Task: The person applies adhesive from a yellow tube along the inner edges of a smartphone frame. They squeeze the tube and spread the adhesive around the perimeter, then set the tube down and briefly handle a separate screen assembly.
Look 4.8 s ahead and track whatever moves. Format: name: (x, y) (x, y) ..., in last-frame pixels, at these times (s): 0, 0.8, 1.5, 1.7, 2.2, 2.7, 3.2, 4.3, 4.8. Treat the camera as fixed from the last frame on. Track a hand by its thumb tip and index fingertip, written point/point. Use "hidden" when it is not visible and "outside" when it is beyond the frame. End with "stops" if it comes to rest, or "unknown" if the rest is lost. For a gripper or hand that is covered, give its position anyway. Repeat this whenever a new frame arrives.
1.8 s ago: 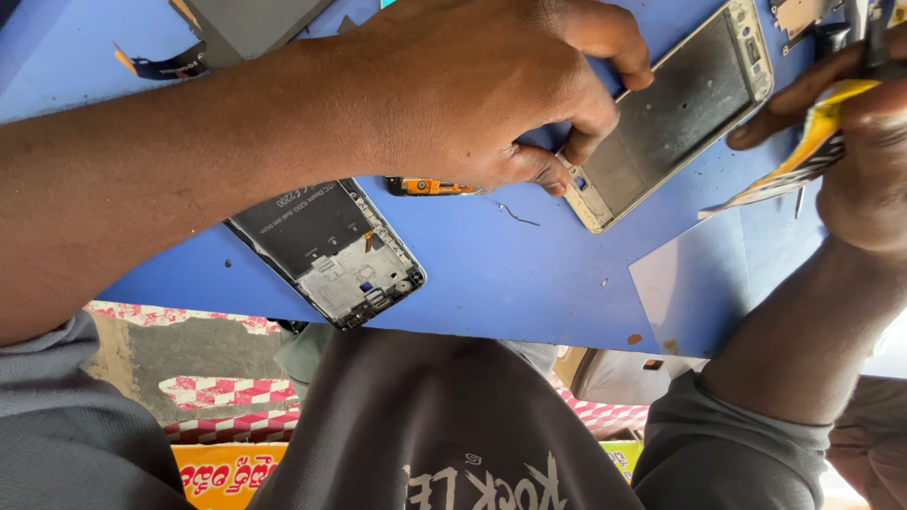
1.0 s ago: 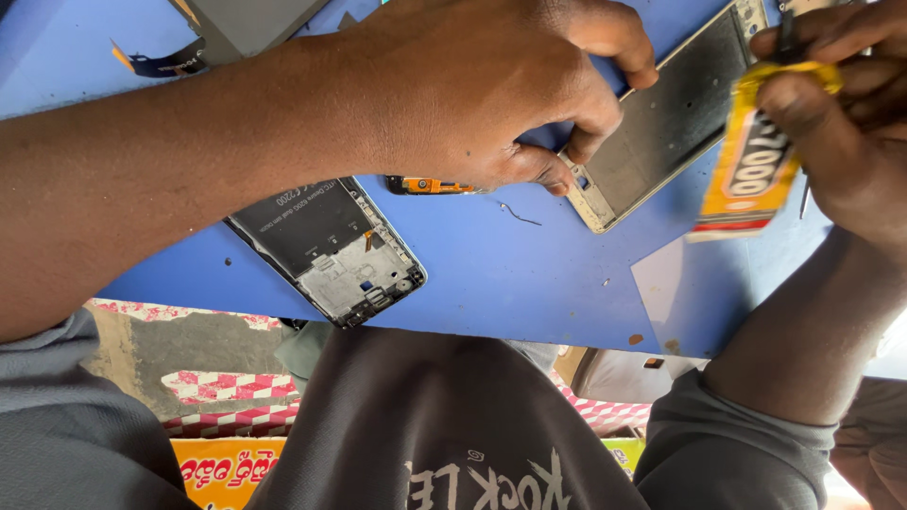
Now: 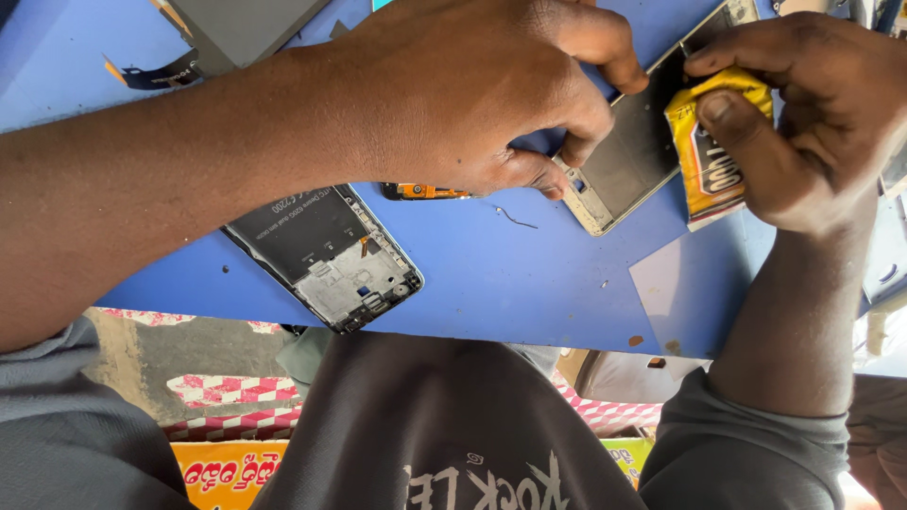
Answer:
yellow adhesive tube: (717, 147) (766, 126) (738, 138) (762, 111) (713, 146) (734, 124) (665, 168) (698, 147) (672, 182)
left hand: (558, 182)/(566, 157) (536, 168)/(546, 165) (540, 177)/(548, 163) (552, 181)/(544, 158) (537, 177)/(536, 160) (558, 189)/(536, 149) unknown
right hand: (728, 102)/(724, 77) (774, 65)/(757, 47) (776, 62)/(744, 53) (794, 41)/(754, 39) (755, 66)/(717, 55) (725, 84)/(693, 75) (689, 91)/(660, 94) (713, 64)/(683, 72) (678, 111)/(653, 108)

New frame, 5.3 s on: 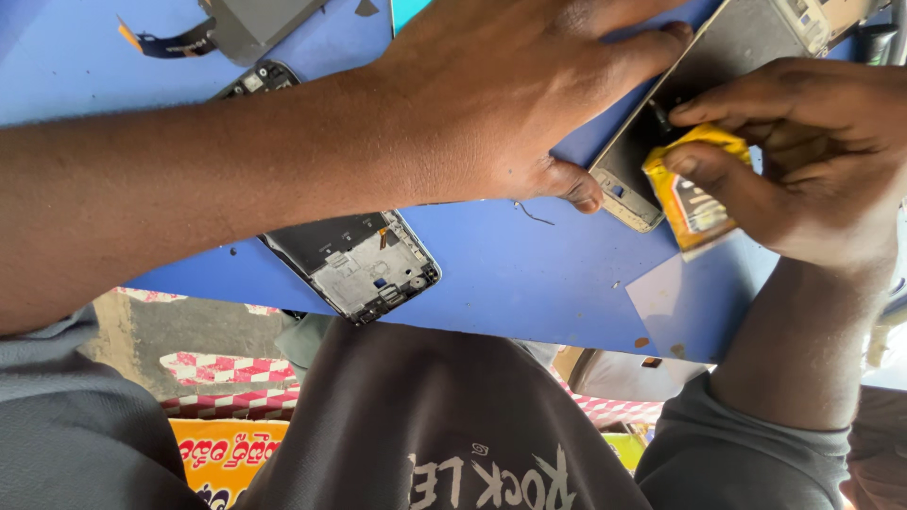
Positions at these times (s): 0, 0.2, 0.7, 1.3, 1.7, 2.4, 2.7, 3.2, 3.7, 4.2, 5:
yellow adhesive tube: (696, 187) (694, 188) (681, 192) (642, 248) (644, 227) (661, 207) (654, 212) (654, 230) (683, 263) (676, 281) (609, 245)
gold smartphone frame: (706, 102) (704, 104) (699, 99) (701, 103) (689, 129) (709, 137) (700, 141) (699, 146) (694, 164) (687, 201) (613, 230)
left hand: (576, 208)/(666, 37) (576, 209)/(675, 41) (572, 196)/(665, 42) (557, 199)/(656, 51) (552, 203)/(648, 77) (574, 215)/(633, 90) (579, 201)/(622, 101) (579, 183)/(631, 123) (574, 197)/(612, 147) (581, 181)/(617, 136) (528, 212)/(628, 130)
right hand: (678, 147)/(696, 105) (677, 139)/(692, 102) (667, 145)/(688, 114) (609, 198)/(610, 176) (617, 177)/(620, 149) (641, 147)/(648, 119) (633, 152)/(639, 125) (619, 177)/(615, 151) (626, 233)/(611, 219) (614, 254)/(602, 236) (580, 194)/(570, 179)

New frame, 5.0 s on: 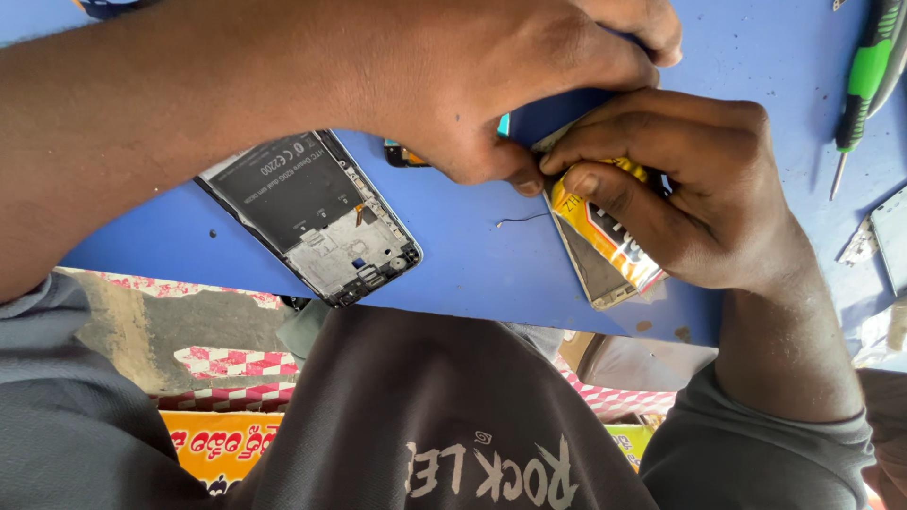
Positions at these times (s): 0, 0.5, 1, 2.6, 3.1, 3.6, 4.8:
yellow adhesive tube: (607, 224) (635, 247) (625, 275) (744, 268) (829, 192) (830, 182) (668, 145)
gold smartphone frame: (612, 208) (621, 211) (601, 224) hidden (637, 99) (641, 100) (648, 101)
left hand: (523, 193)/(626, 101) (513, 160)/(610, 108) (502, 212)/(611, 135) unknown
right hand: (575, 170)/(565, 155) (582, 203)/(567, 193) (573, 241)/(560, 226) (691, 219)/(673, 216) (766, 120)/(741, 117) (760, 107)/(744, 112) (735, 61)/(738, 39)

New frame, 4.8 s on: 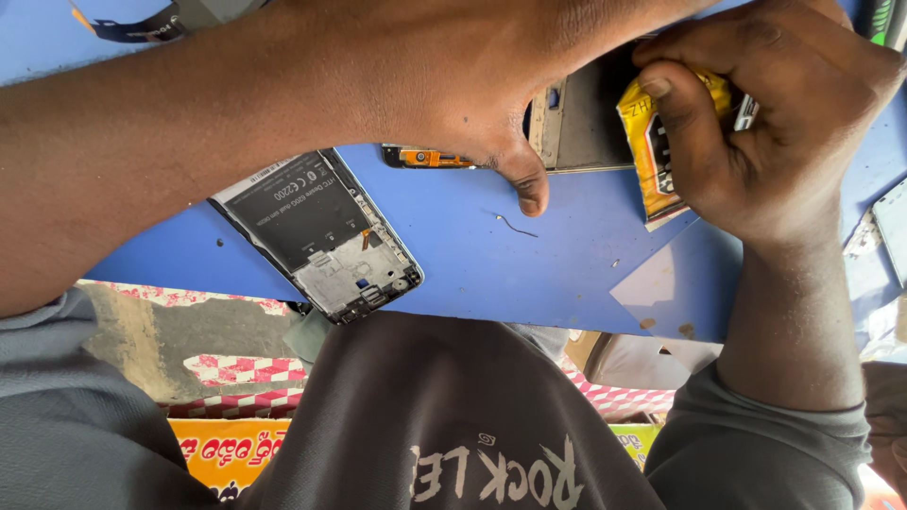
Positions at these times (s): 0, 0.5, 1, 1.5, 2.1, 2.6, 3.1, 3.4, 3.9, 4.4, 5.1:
yellow adhesive tube: (666, 144) (795, 134) (823, 135) (778, 159) (776, 143) (678, 130) (627, 133) (614, 130) (613, 130) (627, 133) (612, 155)
gold smartphone frame: (645, 102) (646, 103) (652, 96) (618, 103) (615, 99) (627, 100) (648, 101) (656, 101) (658, 94) (656, 105) (655, 103)
left hand: (529, 206)/outside (549, 192)/outside (547, 189)/outside (502, 193)/(638, 17) (497, 195)/(630, 26) (501, 190)/outside (514, 192)/outside (537, 182)/outside (541, 181)/outside (540, 180)/outside (548, 171)/outside
right hand: (729, 61)/(732, 39) (802, 61)/(790, 53) (809, 53)/(806, 54) (752, 87)/(758, 63) (745, 62)/(758, 49) (657, 56)/(664, 43) (578, 73)/(625, 59) (569, 74)/(607, 53) (574, 75)/(608, 43) (596, 105)/(612, 46) (597, 96)/(578, 79)

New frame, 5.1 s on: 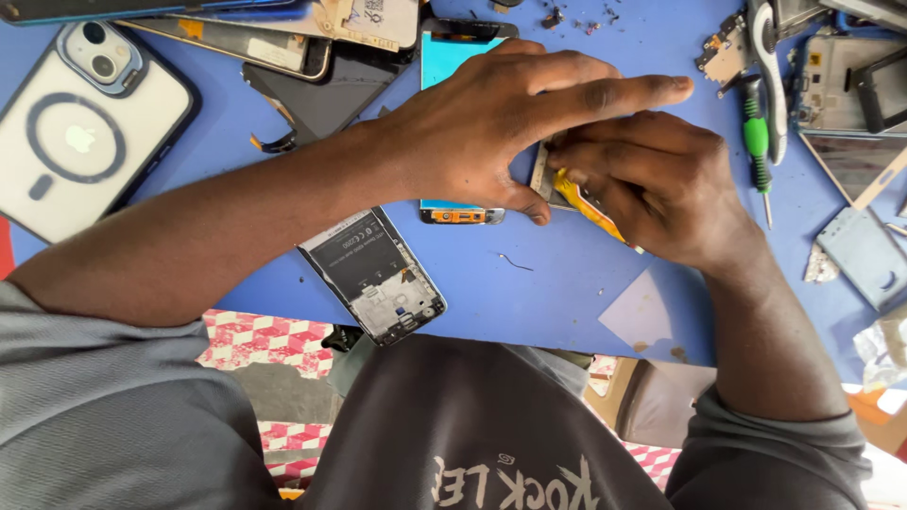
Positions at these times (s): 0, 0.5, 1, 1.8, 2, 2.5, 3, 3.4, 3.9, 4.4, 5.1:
yellow adhesive tube: (595, 210) (598, 229) (650, 254) (763, 271) (764, 280) (771, 268) (769, 229) (758, 217) (727, 192) (687, 164) (701, 185)
gold smartphone frame: (618, 170) (616, 177) (619, 188) (611, 181) (607, 180) (601, 165) (603, 158) (598, 157) (599, 160) (604, 160) (610, 161)
left hand: (548, 226)/(681, 85) (544, 219)/(679, 124) (519, 194)/(663, 135) (514, 201)/(636, 128) (506, 200)/(627, 134) (499, 217)/(615, 133) (505, 245)/(576, 152) (510, 243)/(557, 162) (512, 245)/(557, 167) (521, 244)/(572, 163) (525, 244)/(574, 162)
right hand: (579, 167)/(561, 156) (567, 205)/(556, 185) (614, 219)/(599, 203) (686, 226)/(668, 227) (688, 233)/(670, 230) (716, 208)/(694, 201) (723, 154)/(710, 145) (717, 147)/(712, 138) (717, 120)/(710, 104) (682, 111)/(675, 101) (684, 125)/(679, 111)

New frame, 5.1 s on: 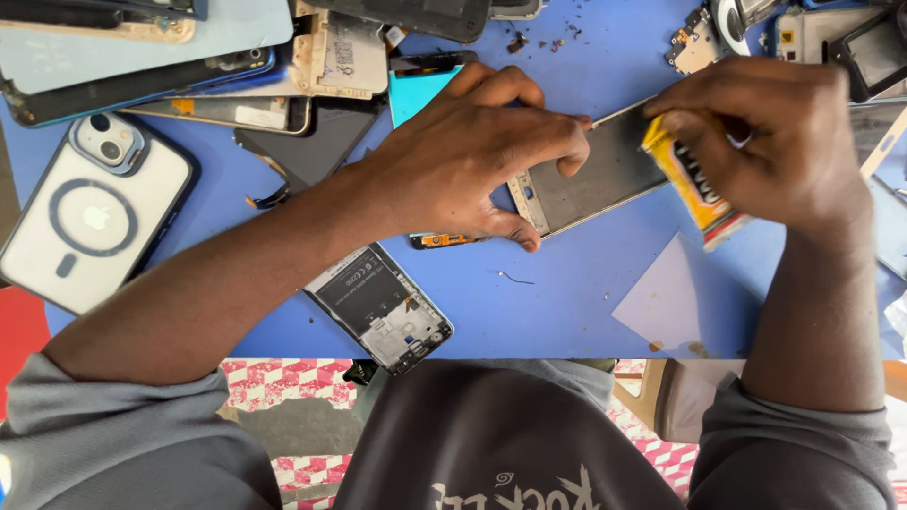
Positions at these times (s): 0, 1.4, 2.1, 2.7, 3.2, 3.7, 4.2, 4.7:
yellow adhesive tube: (694, 176) (664, 182) (627, 190) (577, 213) (587, 223) (635, 256) (703, 263) (806, 263)
gold smartphone frame: (598, 166) (594, 166) (594, 159) (601, 158) (600, 153) (605, 162) (619, 184) (612, 182)
left hand: (527, 256)/(562, 172) (527, 252)/(558, 163) (530, 249)/(567, 147) (534, 243)/(574, 135) (546, 239)/(633, 59) (550, 241)/(636, 95) (543, 226)/(654, 93) (524, 224)/(632, 98)
right hand: (668, 119)/(660, 107) (636, 134)/(635, 122) (607, 148)/(603, 135) (554, 178)/(544, 160) (557, 196)/(548, 179) (589, 241)/(571, 219) (644, 221)/(626, 214) (709, 222)/(698, 219)

